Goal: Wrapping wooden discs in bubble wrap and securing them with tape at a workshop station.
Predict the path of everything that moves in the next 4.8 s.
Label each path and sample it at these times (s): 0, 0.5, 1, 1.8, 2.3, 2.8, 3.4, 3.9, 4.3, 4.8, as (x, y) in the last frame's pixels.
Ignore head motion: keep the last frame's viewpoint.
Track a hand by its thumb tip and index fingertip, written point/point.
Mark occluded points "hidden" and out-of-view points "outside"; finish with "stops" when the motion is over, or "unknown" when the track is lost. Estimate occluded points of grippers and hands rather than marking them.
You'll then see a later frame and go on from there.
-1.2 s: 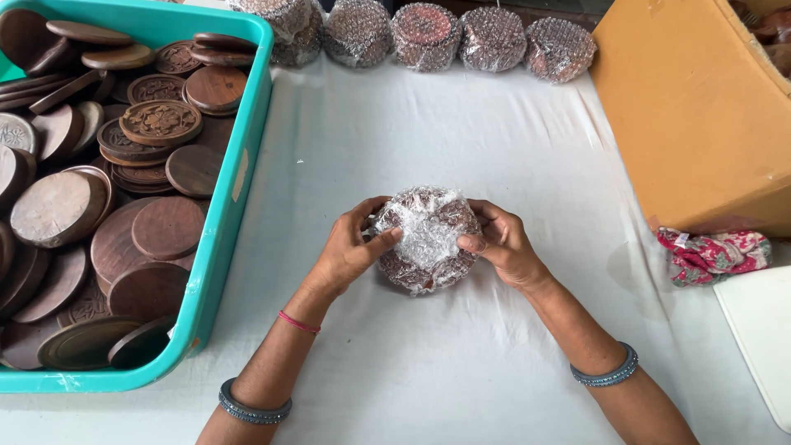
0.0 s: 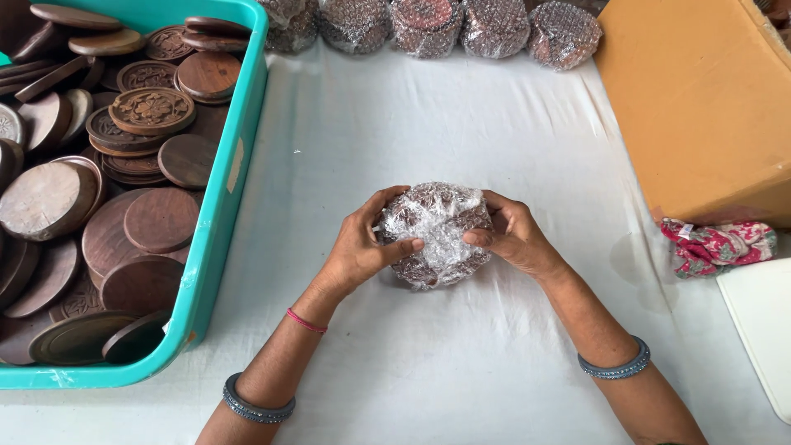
bubble-wrapped wooden disc bundle: (434, 234) (435, 234) (456, 213) (433, 223) (433, 231) stops
left hand: (427, 247)/(405, 192) (428, 244)/(407, 190) (409, 218)/(383, 184) (401, 225)/(402, 206) (418, 227)/(380, 208) (422, 234)/(386, 210) (422, 231)/(390, 209) (426, 249)/(394, 206) (421, 247)/(393, 212) (424, 241)/(397, 209)
right hand: (467, 238)/(456, 204) (453, 237)/(453, 204) (456, 240)/(483, 187) (481, 222)/(488, 179) (458, 234)/(458, 198) (457, 236)/(456, 201) (455, 233)/(460, 202) (478, 243)/(456, 199) (475, 249)/(455, 204) (465, 253)/(458, 204)

